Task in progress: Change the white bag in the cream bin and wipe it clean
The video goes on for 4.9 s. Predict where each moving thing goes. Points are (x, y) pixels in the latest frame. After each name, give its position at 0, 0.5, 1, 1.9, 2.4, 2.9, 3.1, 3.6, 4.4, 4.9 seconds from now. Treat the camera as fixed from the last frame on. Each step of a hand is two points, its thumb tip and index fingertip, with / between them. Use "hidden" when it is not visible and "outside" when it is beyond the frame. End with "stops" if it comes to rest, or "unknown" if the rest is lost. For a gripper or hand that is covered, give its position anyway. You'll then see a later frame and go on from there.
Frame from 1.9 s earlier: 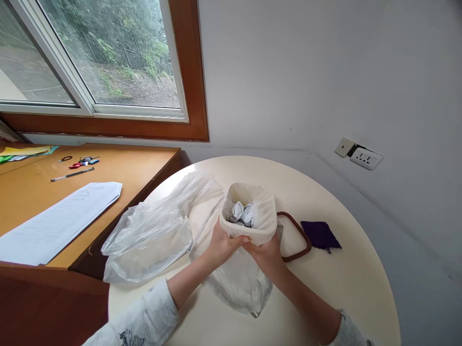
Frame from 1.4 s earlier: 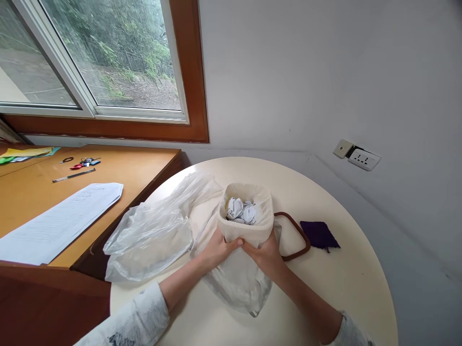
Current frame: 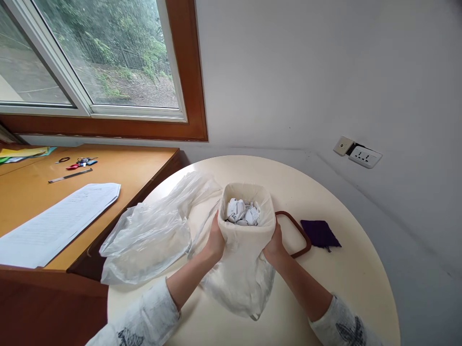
brown bin rim ring: (292, 235) (292, 235) (292, 235) (292, 235) (292, 235) (289, 236) (290, 236) (308, 224) (275, 202) (247, 184)
left hand: (223, 210)/(231, 203) (224, 214)/(235, 209) (215, 205)/(220, 194) (242, 234)/(221, 192) (244, 237)/(219, 195) (244, 239)/(229, 204) (243, 241)/(228, 208) (241, 245)/(219, 206) (229, 184)/(238, 186) (228, 160)/(230, 154)

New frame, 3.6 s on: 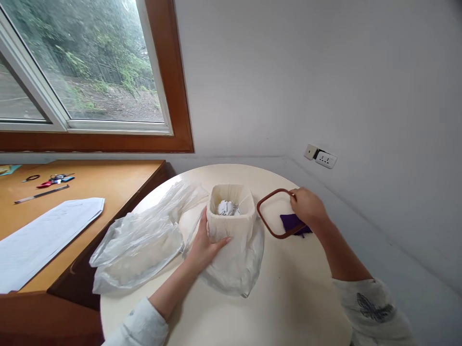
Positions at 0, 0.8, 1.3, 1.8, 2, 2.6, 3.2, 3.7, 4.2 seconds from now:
brown bin rim ring: (282, 213) (251, 192) (230, 184) (232, 194) (233, 195) (232, 198) stops
left hand: (229, 237)/(208, 206) (215, 182)/(223, 184) (214, 165)/(215, 161) (217, 179)/(218, 179) (218, 181)/(219, 182) (216, 184)/(220, 186) (215, 187)/(220, 189) (220, 183)/(221, 180) (230, 195)/(226, 181)
right hand: (296, 196)/(290, 198) (267, 168)/(260, 166) (250, 172)/(244, 160) (252, 186)/(249, 190) (252, 188)/(252, 192) (252, 190)/(250, 195) (252, 193)/(245, 187) (247, 187)/(245, 181) (235, 194)/(235, 184)

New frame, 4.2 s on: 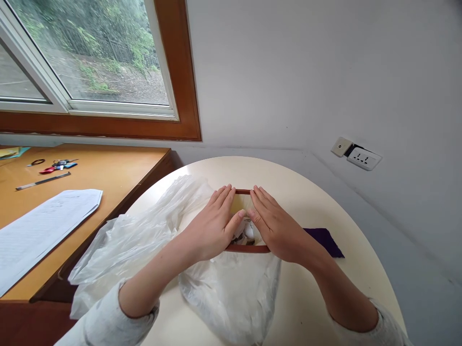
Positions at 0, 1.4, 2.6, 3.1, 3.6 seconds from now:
small cream bin: (246, 244) (222, 188) (224, 184) stops
white bin liner bag: (237, 291) (217, 217) (218, 211) stops
brown bin rim ring: (245, 220) (224, 168) stops
purple cloth: (323, 242) (323, 242) (238, 273) (211, 253) (214, 249)
left hand: (242, 213)/(236, 189) (226, 270)/(233, 254) (203, 257)/(209, 259) (206, 251)/(210, 254) (210, 247)/(211, 248)
right hand: (250, 212)/(249, 192) (229, 188)/(228, 180) (241, 307)/(238, 268) (207, 276)/(209, 246) (223, 275)/(221, 247)

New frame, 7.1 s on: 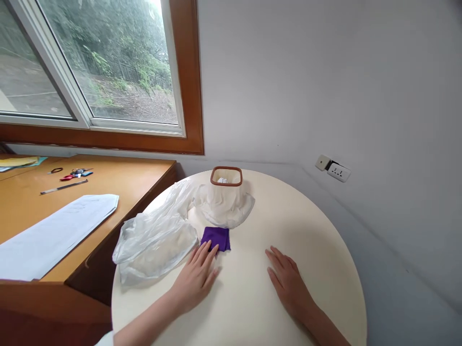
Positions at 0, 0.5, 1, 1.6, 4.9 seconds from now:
left hand: (216, 272)/(219, 247) (215, 307)/(222, 273) (212, 299)/(217, 266) (213, 297)/(218, 266) (225, 306)/(238, 293)
right hand: (271, 269)/(265, 252) (272, 286)/(266, 256) (274, 291)/(269, 262) unknown

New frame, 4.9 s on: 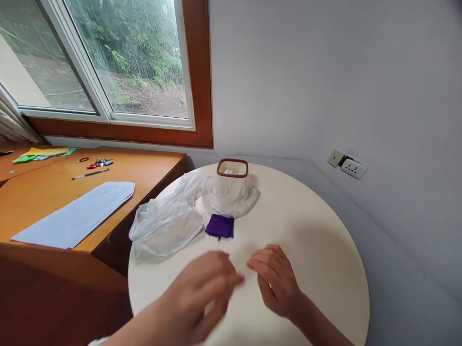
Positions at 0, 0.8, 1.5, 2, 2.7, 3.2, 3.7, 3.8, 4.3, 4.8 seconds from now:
small cream bin: (232, 181) (232, 181) (230, 181) (247, 185) (252, 187) (252, 189) (255, 215) (255, 224) (254, 228) (255, 228)
white bin liner bag: (230, 200) (230, 200) (226, 200) (241, 204) (247, 207) (246, 210) (254, 242) (254, 252) (253, 256) (253, 257)
brown bin rim ring: (232, 168) (232, 168) (232, 169) (250, 172) (256, 174) (255, 176) (259, 200) (259, 208) (258, 212) (258, 213)
purple cloth: (220, 227) (221, 226) (216, 222) (214, 221) (214, 219) (214, 218) (209, 218) stops
left hand: (223, 282)/(236, 273) (230, 227)/(234, 222) (223, 214)/(224, 219) (224, 218)/(227, 219) (224, 223)/(227, 221) (225, 219)/(227, 219) (235, 227)/(227, 203) (240, 237)/(227, 203) (243, 244)/(229, 204) (243, 244)/(229, 205)
right hand: (259, 277)/(247, 273) (252, 214)/(244, 211) (238, 177)/(237, 177) (260, 182)/(257, 183) (266, 185)/(263, 185) (266, 186)/(263, 187) (277, 215)/(273, 217) (278, 223)/(275, 225) (277, 229)/(276, 231) (276, 231)/(274, 230)

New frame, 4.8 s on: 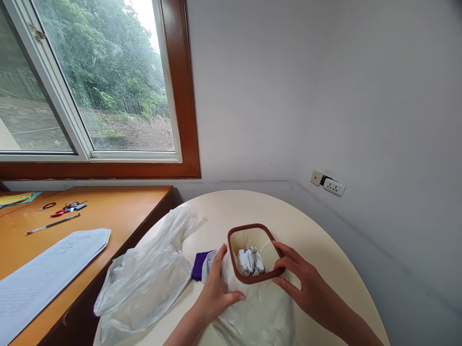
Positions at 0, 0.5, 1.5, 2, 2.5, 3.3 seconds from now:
brown bin rim ring: (256, 254) (251, 253) (248, 255) (249, 250) (252, 215) (274, 218)
left hand: (243, 296)/(223, 246) (250, 306)/(226, 244) (246, 304)/(226, 250) unknown
right hand: (277, 277)/(275, 275) (263, 279)/(258, 281) (264, 276)/(261, 281) (264, 265)/(264, 273) (266, 240)/(262, 244) (287, 229)/(280, 223)

